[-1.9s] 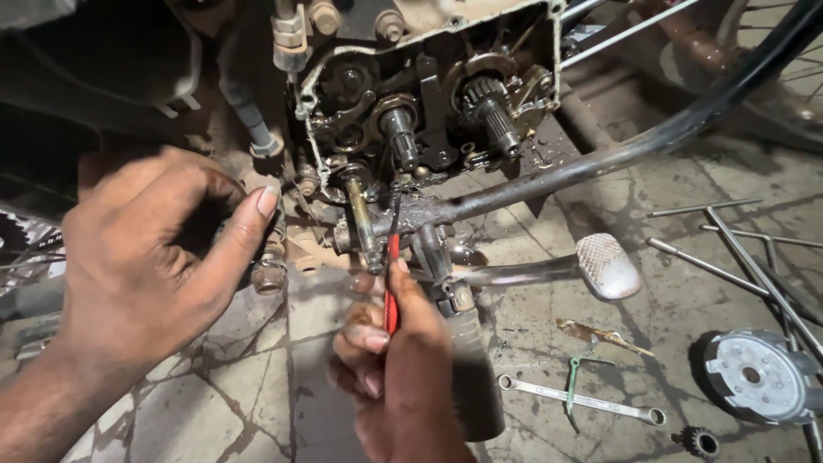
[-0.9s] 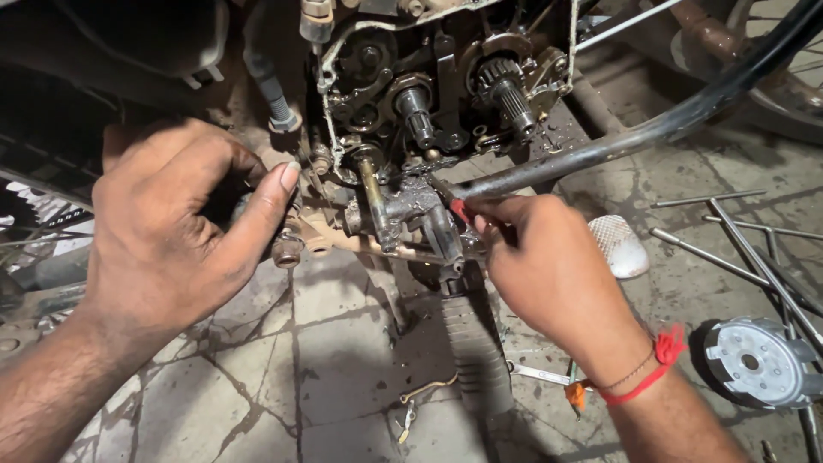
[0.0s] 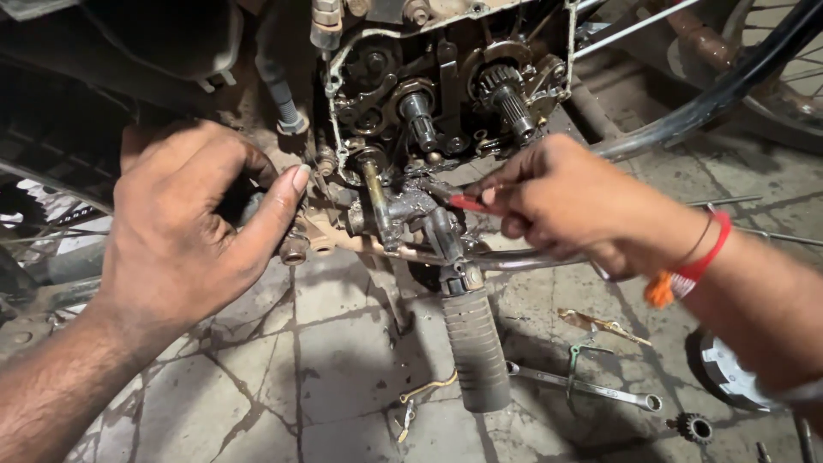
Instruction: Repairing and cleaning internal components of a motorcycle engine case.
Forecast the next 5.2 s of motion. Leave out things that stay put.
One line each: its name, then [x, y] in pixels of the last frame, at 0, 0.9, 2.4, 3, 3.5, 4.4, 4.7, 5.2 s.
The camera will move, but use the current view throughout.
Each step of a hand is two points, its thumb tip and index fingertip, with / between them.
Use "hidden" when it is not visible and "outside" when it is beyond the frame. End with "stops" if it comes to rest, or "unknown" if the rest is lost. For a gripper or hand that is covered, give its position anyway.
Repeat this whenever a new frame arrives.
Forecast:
red-handled utility knife: [473, 203] [482, 205] [483, 170] [471, 171] [476, 167] [477, 162] [483, 166] [488, 164]
left hand: [294, 181]/[252, 180] [300, 182]/[261, 180] [305, 178]/[274, 173] [304, 179]/[267, 173] [304, 178]/[264, 172] [301, 178]/[261, 169] [304, 178]/[262, 169] [305, 178]/[267, 172]
right hand: [499, 203]/[479, 207] [505, 192]/[501, 207] [554, 188]/[507, 164] [535, 185]/[491, 164] [524, 191]/[503, 167] [538, 176]/[524, 156] [550, 179]/[531, 149] [556, 187]/[514, 162]

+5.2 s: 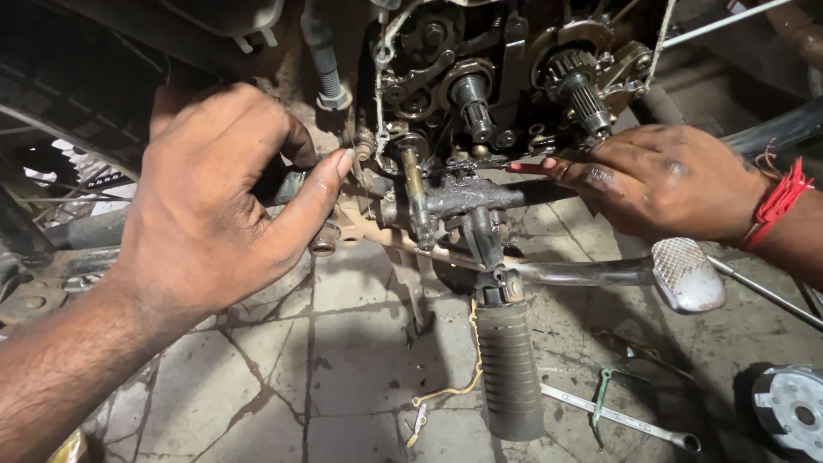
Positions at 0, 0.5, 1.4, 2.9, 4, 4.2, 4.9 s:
red-handled utility knife: [529, 167] [524, 182] [520, 170] [588, 221] [505, 217] [510, 217] [488, 220]
left hand: [337, 168]/[297, 158] [331, 173]/[290, 162] [332, 168]/[292, 158] [326, 165]/[290, 142] [313, 162]/[265, 146] [313, 161]/[267, 139] [318, 158]/[278, 127]
right hand: [601, 198]/[558, 168] [612, 186]/[558, 171] [604, 190]/[538, 162] [663, 246]/[625, 197] [537, 231]/[548, 222] [534, 223]/[543, 214] [510, 232]/[514, 220]

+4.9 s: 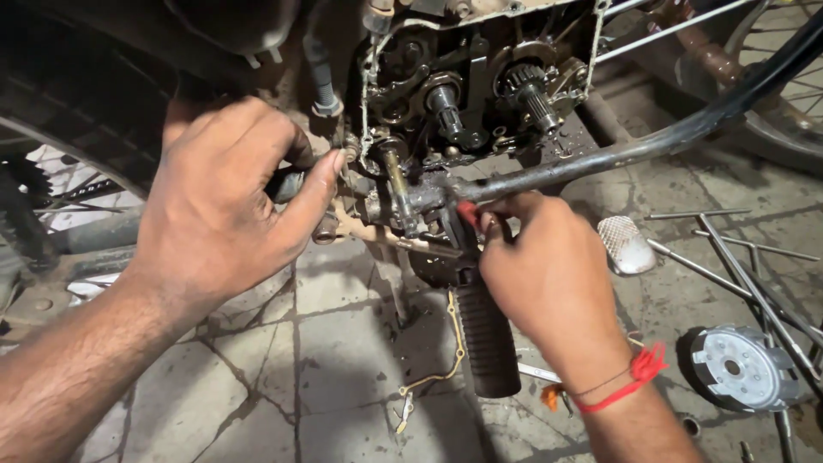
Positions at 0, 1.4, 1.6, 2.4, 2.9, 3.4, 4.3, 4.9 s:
red-handled utility knife: [471, 216] [514, 197] [500, 199] [476, 206] [456, 208] [449, 207] [417, 221] [421, 210]
left hand: [332, 168]/[299, 144] [333, 165]/[296, 157] [330, 165]/[295, 156] [332, 165]/[297, 156] [332, 165]/[292, 162] [328, 164]/[293, 161] [322, 168]/[285, 162] [321, 170]/[286, 161]
right hand: [490, 224]/[492, 215] [529, 227]/[528, 209] [520, 225]/[519, 203] [498, 227]/[497, 215] [478, 230]/[478, 225] [466, 249]/[467, 227] [415, 268]/[444, 237] [428, 247]/[429, 212]

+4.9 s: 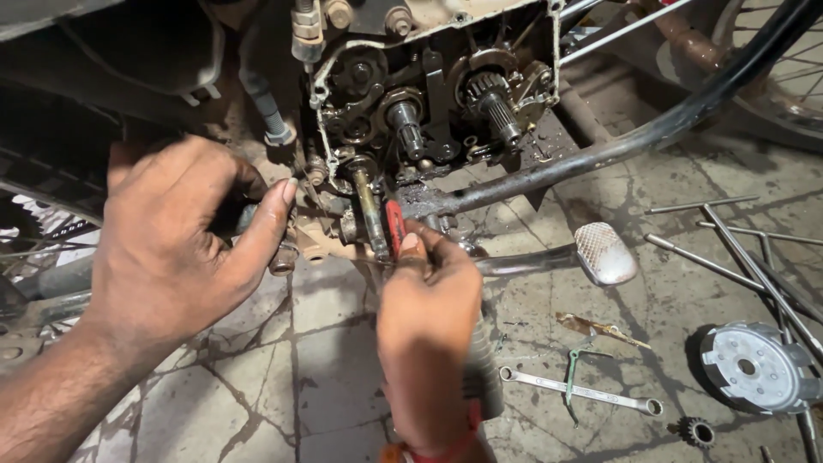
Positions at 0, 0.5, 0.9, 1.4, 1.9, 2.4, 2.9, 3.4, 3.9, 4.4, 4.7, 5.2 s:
red-handled utility knife: [396, 226] [429, 233] [415, 215] [432, 228] [434, 217] [434, 226] [446, 219] [462, 223] [460, 215] [446, 215] [480, 206] [476, 202]
right hand: [405, 264]/[405, 227] [445, 258]/[459, 231] [437, 253]/[451, 244] [451, 250]/[464, 258] [453, 239]/[470, 246] [452, 245]/[462, 240] [466, 241]/[487, 219] [483, 261]/[494, 246] [476, 240]/[500, 255] [472, 249]/[493, 254] [497, 232]/[511, 238] [495, 232]/[504, 231]

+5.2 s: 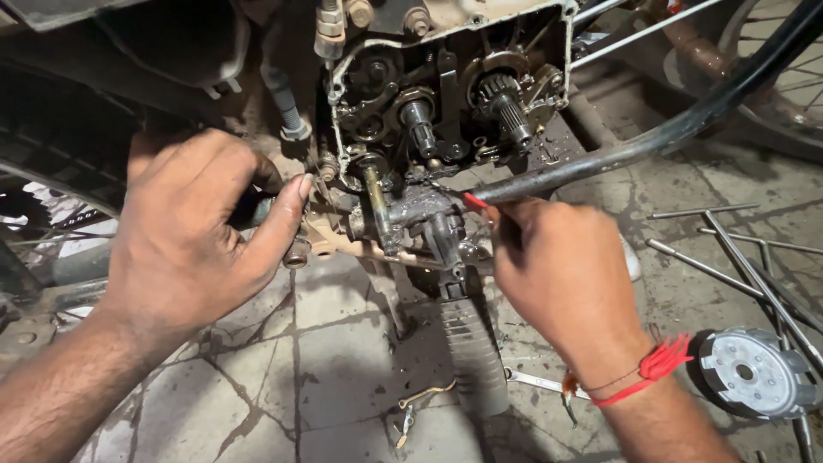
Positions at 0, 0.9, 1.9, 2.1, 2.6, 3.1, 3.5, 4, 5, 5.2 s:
red-handled utility knife: [477, 203] [432, 225] [456, 215] [428, 224] [431, 226] [432, 235] [454, 221] [443, 218] [428, 230] [465, 206]
right hand: [495, 233]/[504, 232] [460, 254]/[483, 274] [478, 245]/[489, 240] [451, 251]/[466, 254] [462, 255]/[467, 246] [466, 271]/[484, 267] [485, 240]/[510, 257] [480, 223]/[495, 227] [456, 254]/[472, 270] [469, 234]/[483, 252]

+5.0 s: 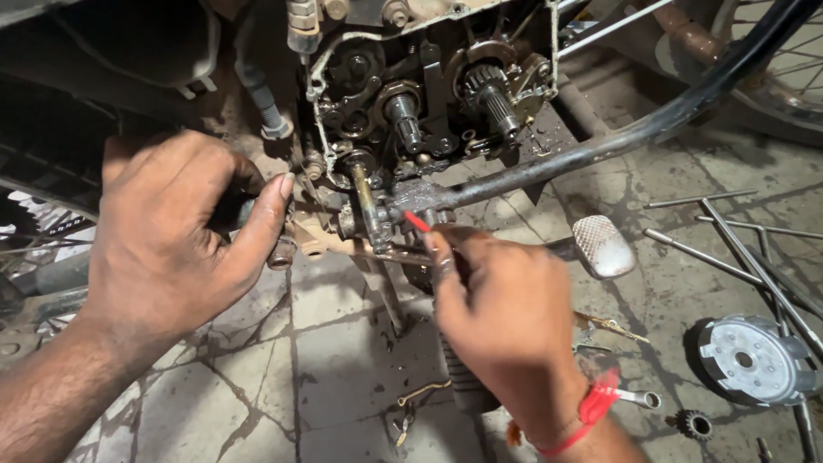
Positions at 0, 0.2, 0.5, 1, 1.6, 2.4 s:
red-handled utility knife: [419, 225] [456, 200] [575, 224] [560, 268] [549, 303] [478, 296]
left hand: [279, 193]/[241, 189] [278, 194]/[239, 189] [274, 192]/[234, 184] [262, 197]/[222, 191] stops
right hand: [448, 249]/[465, 265] [460, 229]/[475, 246] [596, 260]/[608, 242] [553, 286]/[545, 284] [559, 320]/[543, 318] [491, 308]/[472, 295]

